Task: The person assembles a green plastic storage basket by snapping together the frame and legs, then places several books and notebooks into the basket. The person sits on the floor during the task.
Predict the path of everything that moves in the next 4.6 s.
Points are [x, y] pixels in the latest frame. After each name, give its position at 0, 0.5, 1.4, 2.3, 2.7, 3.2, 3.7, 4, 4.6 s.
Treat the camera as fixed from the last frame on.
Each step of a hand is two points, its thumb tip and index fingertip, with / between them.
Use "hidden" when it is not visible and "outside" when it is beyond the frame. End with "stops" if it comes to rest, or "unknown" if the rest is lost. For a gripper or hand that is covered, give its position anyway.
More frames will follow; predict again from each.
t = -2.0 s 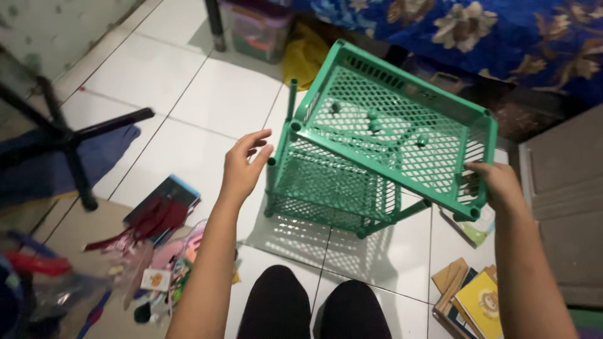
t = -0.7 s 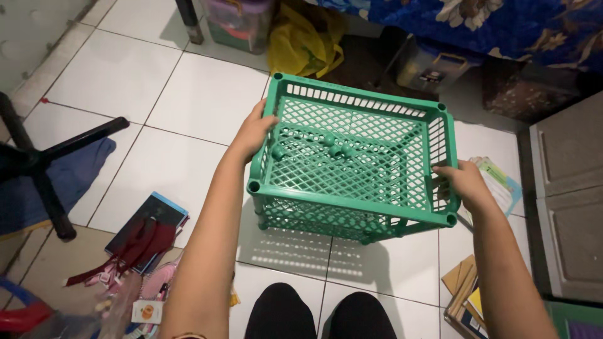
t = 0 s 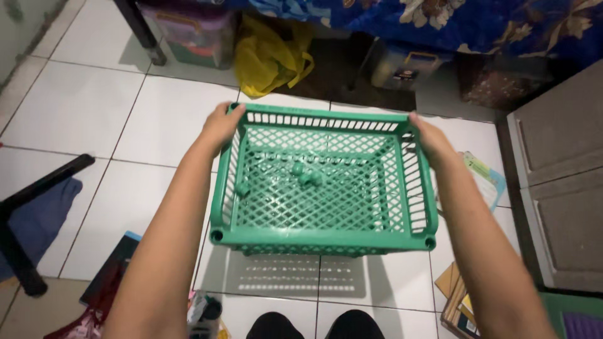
green plastic basket tray: [322, 181] [321, 198] [324, 184] [323, 171] stops
green round corner cap: [317, 178] [317, 178] [317, 178] [317, 178] [330, 189] [423, 132] [409, 130] [408, 126] [412, 122]
green round corner cap: [242, 189] [242, 189] hidden hidden hidden [289, 218] [316, 219] [316, 217] [365, 199]
left hand: [242, 106]/[230, 101] [239, 119]/[237, 123] [220, 193]/[217, 195] [248, 189]/[244, 178] [260, 203]/[263, 197] [303, 212]/[304, 211] [329, 216]/[326, 214] [330, 216]/[326, 214] [358, 203]/[351, 202]
right hand: [417, 115]/[404, 124] [409, 139]/[399, 142] [419, 202]/[417, 200] [345, 185]/[343, 167] [326, 197]/[324, 183] [419, 136]/[421, 125] [407, 133]/[409, 125] [405, 133]/[407, 125] [378, 208]/[379, 188]

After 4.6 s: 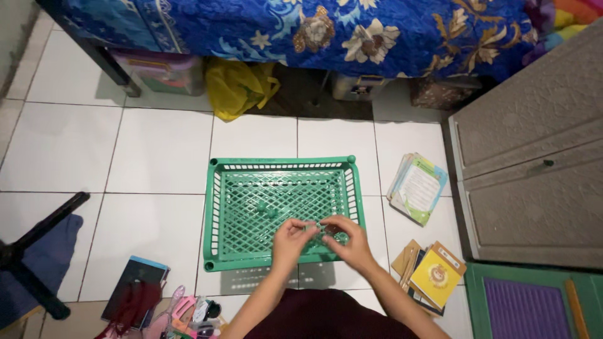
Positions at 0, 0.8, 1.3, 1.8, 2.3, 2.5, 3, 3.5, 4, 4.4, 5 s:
green round corner cap: [317, 227] [369, 253] [364, 253] [362, 250] [363, 251] stops
green round corner cap: [262, 207] [262, 207] [262, 207] [262, 207] [262, 207] [262, 207] [261, 206] [217, 265] [215, 276] stops
green round corner cap: [271, 214] [271, 214] [271, 214] [271, 214] [271, 214] [271, 214] [280, 214] [273, 204] [223, 151] [221, 158] [218, 159]
left hand: [313, 228]/[308, 226] [350, 262]/[348, 247] [341, 265]/[343, 252] [342, 263]/[343, 251] [342, 263]/[343, 251] [339, 261]/[340, 247] [265, 210]/[264, 199] [225, 265]/[215, 254] [221, 277]/[212, 269] stops
right hand: [325, 235]/[325, 220] [370, 259]/[371, 248] [364, 260]/[368, 253] [361, 259]/[363, 253] [361, 258]/[362, 255] [360, 258]/[364, 254] [285, 225]/[282, 213] [271, 208]/[269, 200] [223, 155]/[221, 147] [220, 161]/[218, 152] [218, 162]/[215, 153]

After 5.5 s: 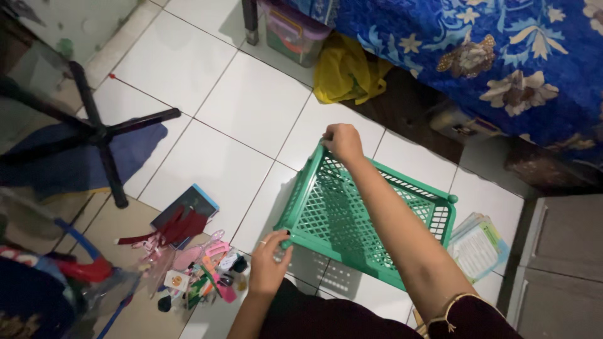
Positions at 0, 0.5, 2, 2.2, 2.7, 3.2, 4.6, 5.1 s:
green plastic basket tray: [367, 217] [367, 217] [364, 220] [365, 220] [398, 248] [423, 256] [415, 262] [415, 262]
green plastic rack frame with legs: [352, 223] [352, 223] [352, 225] [352, 225] [378, 254] [380, 289] [389, 275] [389, 275]
green round corner cap: [285, 244] [287, 233] hidden hidden hidden [357, 290] stops
green round corner cap: [325, 139] [380, 177] stops
yellow cartoon notebook: outside outside outside outside outside outside [453, 338] outside
left hand: [290, 247]/[287, 235] [290, 238]/[282, 228] [297, 214]/[289, 212] [299, 215]/[292, 215] [329, 240]/[319, 235] [351, 235]/[346, 226] outside/[435, 330] outside/[417, 325]
right hand: [324, 142]/[326, 136] [363, 179]/[364, 168] [420, 238]/[425, 239] [421, 244]/[425, 243] [458, 272]/[458, 270] outside outside outside

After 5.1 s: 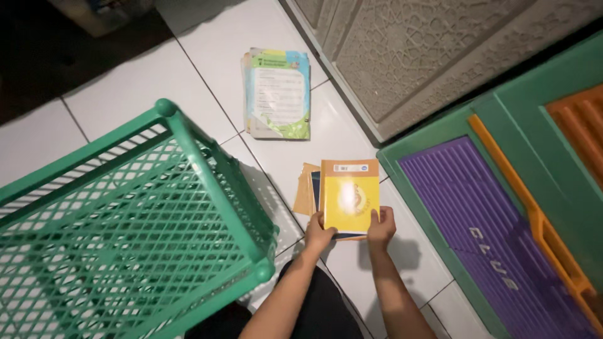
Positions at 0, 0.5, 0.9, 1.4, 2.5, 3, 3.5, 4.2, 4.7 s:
yellow cartoon notebook: [351, 196] [394, 180] [157, 223] [68, 239] [79, 293] stops
mustard notebook with white label: hidden [344, 198] [344, 198] [344, 198] [344, 198] [344, 198] [346, 198] [331, 210] [73, 242]
left hand: [335, 228]/[321, 211] [312, 284]/[316, 274] outside/[73, 331] outside outside [327, 243]/[323, 228] [326, 232]/[313, 216] outside/[304, 297] outside/[3, 302]
right hand: [373, 210]/[378, 209] [441, 207]/[448, 202] [271, 216]/[272, 199] [74, 191]/[67, 180] [311, 199]/[307, 186] [377, 203]/[381, 198] [362, 201]/[368, 204] [348, 273]/[368, 234] [154, 211]/[156, 189]

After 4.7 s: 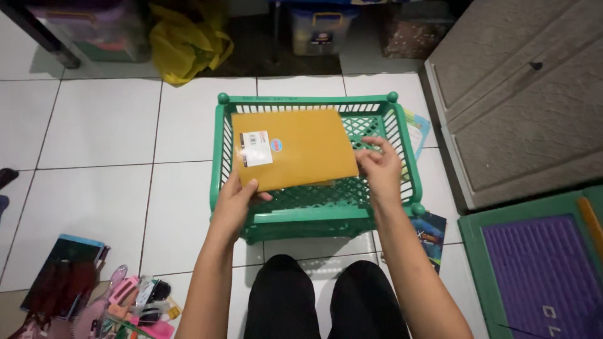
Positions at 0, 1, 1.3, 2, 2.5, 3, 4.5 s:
mustard notebook with white label: [294, 149] [280, 146] [279, 142] [272, 145] stops
dark blue notebook: [426, 240] [426, 240] [426, 240] [426, 240] [415, 239] [448, 241] [286, 151]
left hand: [255, 180]/[253, 159] [257, 177]/[251, 155] [263, 175]/[254, 160] [398, 269]/[400, 256] [392, 266]/[387, 249] [402, 267]/[395, 258] [250, 163]/[231, 134]
right hand: [361, 151]/[364, 141] [322, 180]/[328, 153] [323, 172]/[330, 153] [453, 257]/[457, 254] [421, 262]/[431, 268] [459, 264]/[457, 257] [338, 159]/[351, 158]

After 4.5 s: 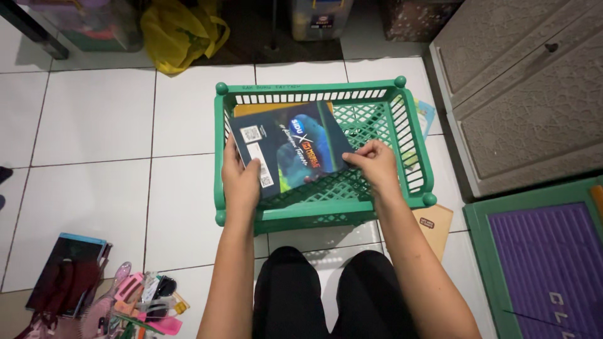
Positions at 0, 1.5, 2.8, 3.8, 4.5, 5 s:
dark blue notebook: [292, 149] [324, 151] stops
peach notebook with brown logo: [431, 229] [431, 229] [488, 226] [293, 127] [287, 132] [286, 133]
left hand: [255, 162]/[234, 132] [417, 259]/[428, 253] [423, 266]/[416, 250] [255, 169]/[264, 166] [265, 156]/[260, 137] [299, 164]/[282, 132]
right hand: [345, 155]/[359, 154] [466, 230]/[468, 228] [498, 246]/[499, 241] [361, 133]/[368, 124] [342, 147]/[345, 147] [350, 150]/[349, 145]

